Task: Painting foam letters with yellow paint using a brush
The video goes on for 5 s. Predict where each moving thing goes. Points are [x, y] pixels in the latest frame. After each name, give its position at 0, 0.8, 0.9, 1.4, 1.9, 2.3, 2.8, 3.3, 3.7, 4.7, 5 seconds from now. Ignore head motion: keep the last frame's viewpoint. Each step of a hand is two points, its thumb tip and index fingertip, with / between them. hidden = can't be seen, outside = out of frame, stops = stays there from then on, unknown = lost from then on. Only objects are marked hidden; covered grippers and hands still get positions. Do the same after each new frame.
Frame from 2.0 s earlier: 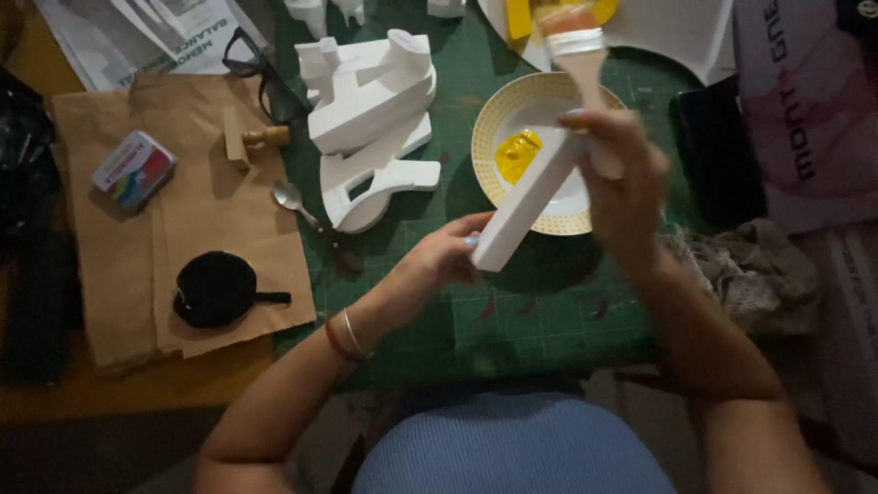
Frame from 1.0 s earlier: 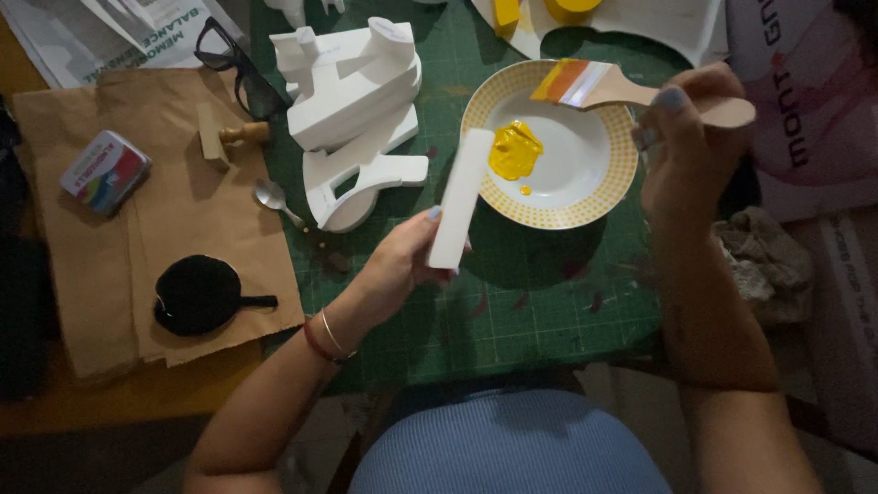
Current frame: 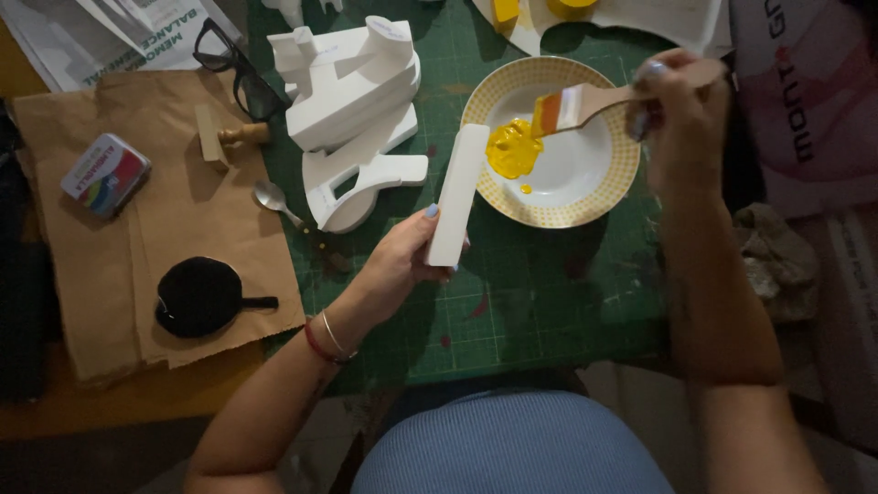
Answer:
straight foam letter I: [458, 196] [458, 195] [456, 193] [456, 192] [456, 191] [447, 185] [447, 187] [455, 192] [456, 190] [480, 200] [480, 196]
wooden-handled flat paintbrush: [624, 95] [557, 145] [562, 141] [579, 138] [563, 150] [538, 183] [581, 166] [568, 165] [603, 142] [620, 145] [646, 138]
left hand: [434, 211]/[462, 218] [434, 214]/[459, 203] [430, 213]/[455, 204] [427, 215]/[451, 201] [428, 214]/[448, 193] [415, 204]/[440, 187] [441, 223]/[443, 176] [445, 233]/[446, 180] [448, 233]/[453, 186] [456, 235]/[464, 197] [455, 236]/[463, 200]
right hand: [645, 71]/[647, 83] [576, 132]/[570, 139] [590, 129]/[581, 135] [616, 124]/[602, 131] [580, 141]/[574, 150] [540, 190]/[540, 192] [592, 164]/[587, 166] [585, 162]/[577, 164] [625, 133]/[617, 138] [660, 99]/[655, 136] [716, 84]/[693, 111]

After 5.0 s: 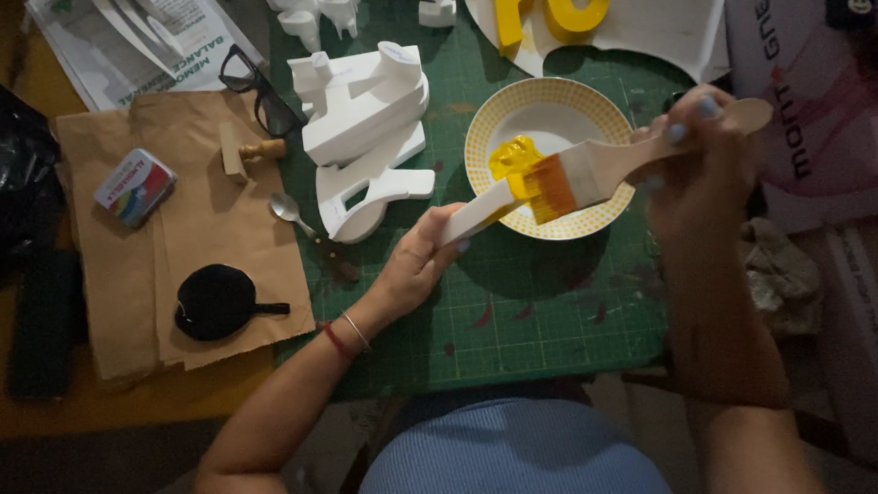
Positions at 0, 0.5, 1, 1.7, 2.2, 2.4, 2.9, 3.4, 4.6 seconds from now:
straight foam letter I: [484, 209] [460, 203] [452, 206] [454, 204] [456, 208] [458, 208] [461, 213] [446, 204] [448, 208]
wooden-handled flat paintbrush: [641, 154] [629, 126] [590, 137] [580, 131] [595, 123] [601, 132] [585, 135] [598, 146] [558, 165]
left hand: [460, 246]/[468, 212] [440, 232]/[473, 221] [429, 224]/[468, 254] [433, 218]/[470, 239] [429, 215]/[467, 247] [432, 217]/[469, 247] [433, 215]/[466, 260] [415, 214]/[456, 247] [419, 223]/[457, 248]
right hand: [704, 103]/[684, 128] [685, 106]/[643, 112] [633, 121]/[608, 119] [600, 108]/[591, 113] [614, 101]/[598, 112] [640, 111]/[623, 118] [623, 112]/[603, 119] [635, 127]/[613, 134] [595, 153]/[577, 153]

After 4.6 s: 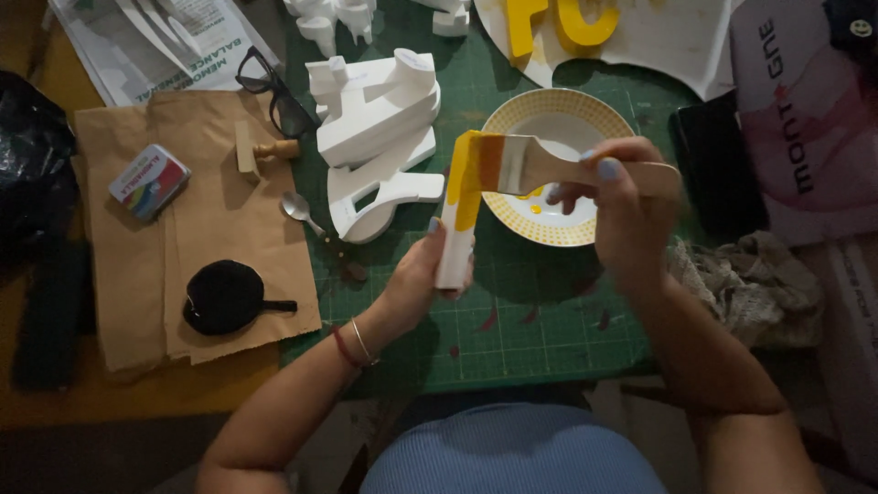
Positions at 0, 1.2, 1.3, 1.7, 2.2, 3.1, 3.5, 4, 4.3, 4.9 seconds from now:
straight foam letter I: [461, 211] [468, 186] [469, 186] [488, 197] [491, 199] [485, 199] [493, 193] [489, 187] [489, 189] [478, 184]
wooden-handled flat paintbrush: [572, 172] [569, 197] [558, 197] [611, 202] [633, 176] [532, 248] [692, 165] [648, 215] [631, 216] [655, 186]
left hand: [431, 225]/[468, 251] [465, 248]/[461, 218] [467, 246]/[459, 216] [463, 249]/[454, 209] [456, 248]/[449, 206] [450, 250]/[448, 206] [446, 238]/[444, 193] [443, 229]/[437, 186] [445, 230]/[437, 190] [449, 233]/[440, 195]
right hand: [609, 161]/[591, 161] [583, 194]/[570, 194] [567, 188]/[556, 191] [659, 180]/[624, 192] [664, 168]/[648, 185] [532, 264]/[525, 262] [747, 150]/[709, 164] [702, 239]/[648, 224] [669, 234]/[634, 223] [651, 198]/[694, 188]

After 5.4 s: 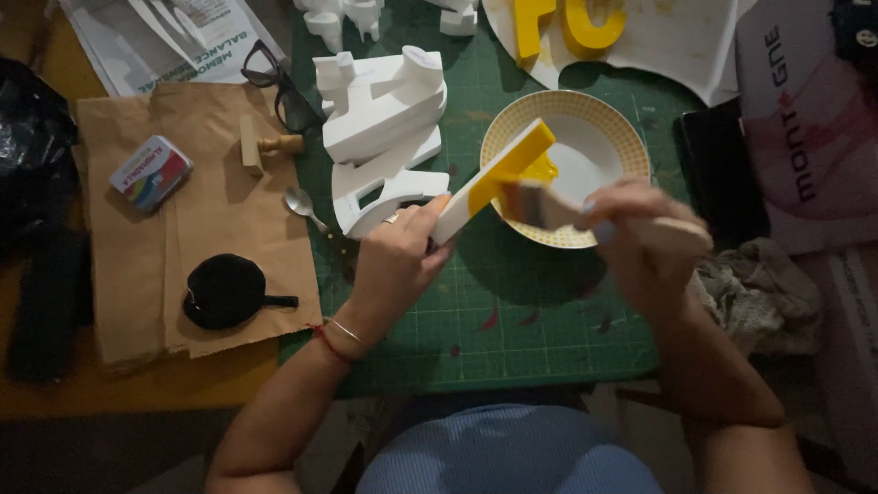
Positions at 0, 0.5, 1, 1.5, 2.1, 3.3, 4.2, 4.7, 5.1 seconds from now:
straight foam letter I: [491, 182] [497, 182] [494, 184] [489, 166] stops
wooden-handled flat paintbrush: [593, 220] [540, 238] [612, 186] [534, 248] [537, 270] [529, 250] [548, 241] [566, 241] [582, 224]
right hand: [592, 217]/[592, 236] [537, 238]/[528, 240] [625, 178]/[610, 173] [523, 261]/[514, 256] [533, 289]/[518, 279] [536, 253]/[516, 258] [549, 274]/[532, 247] [572, 259]/[552, 241] [581, 238]/[562, 222]

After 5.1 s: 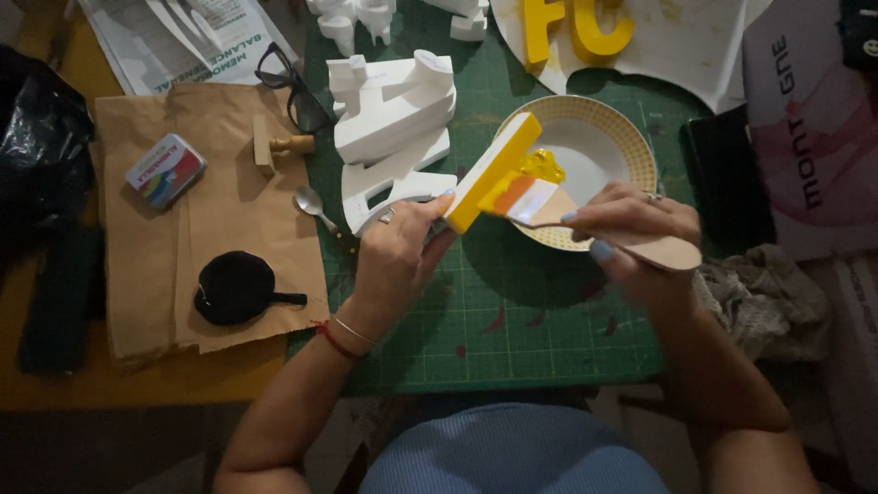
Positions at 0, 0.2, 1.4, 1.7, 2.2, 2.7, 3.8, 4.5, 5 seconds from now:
straight foam letter I: [491, 172] [491, 171] [505, 171] [507, 166] [509, 173] [518, 180] [497, 134] [512, 173] [532, 195]
wooden-handled flat paintbrush: [589, 224] [574, 218] [576, 208] [613, 185] [586, 197] [568, 200] [637, 183] [662, 149] [668, 143]
left hand: [457, 231]/[445, 199] [457, 228]/[443, 199] [454, 219]/[455, 208] [453, 220]/[459, 203] [464, 227]/[464, 216] [480, 234]/[476, 225] [455, 222]/[487, 241] [475, 249]/[504, 261] [480, 266]/[508, 273]
right hand: [588, 238]/[568, 222] [572, 236]/[557, 219] [580, 219]/[559, 207] [618, 192]/[592, 182] [607, 196]/[591, 183] [579, 196]/[568, 197] [669, 182]/[654, 177] [685, 139]/[679, 137] [670, 128]/[672, 133]

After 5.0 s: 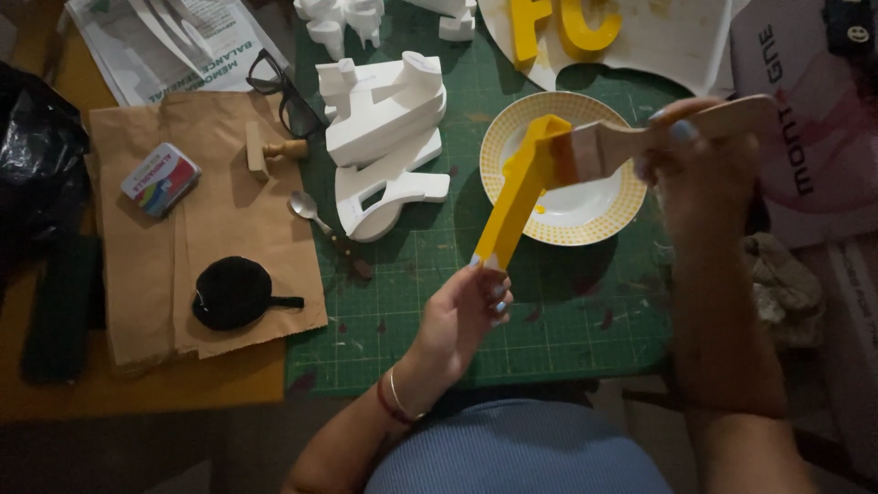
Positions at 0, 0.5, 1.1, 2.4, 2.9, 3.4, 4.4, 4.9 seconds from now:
straight foam letter I: [521, 193] [507, 203] [509, 221] [490, 205] [511, 230] [477, 161] [535, 144] [529, 140]
wooden-handled flat paintbrush: [653, 139] [724, 118] [657, 150] [642, 167] [636, 148] [691, 136] [594, 202] [594, 208]
left hand: [473, 266]/[500, 272] [466, 271]/[472, 270] [469, 284]/[465, 282] [473, 276]/[444, 267] [482, 287]/[463, 285] [441, 246]/[440, 240] [463, 217]/[483, 238] [465, 215]/[485, 232]
right hand: [655, 124]/[657, 128] [766, 105]/[747, 103] [661, 130]/[658, 138] [686, 145]/[648, 144] [651, 126]/[639, 130] [710, 135]/[727, 116] [619, 207]/[597, 197] [609, 209]/[591, 207]

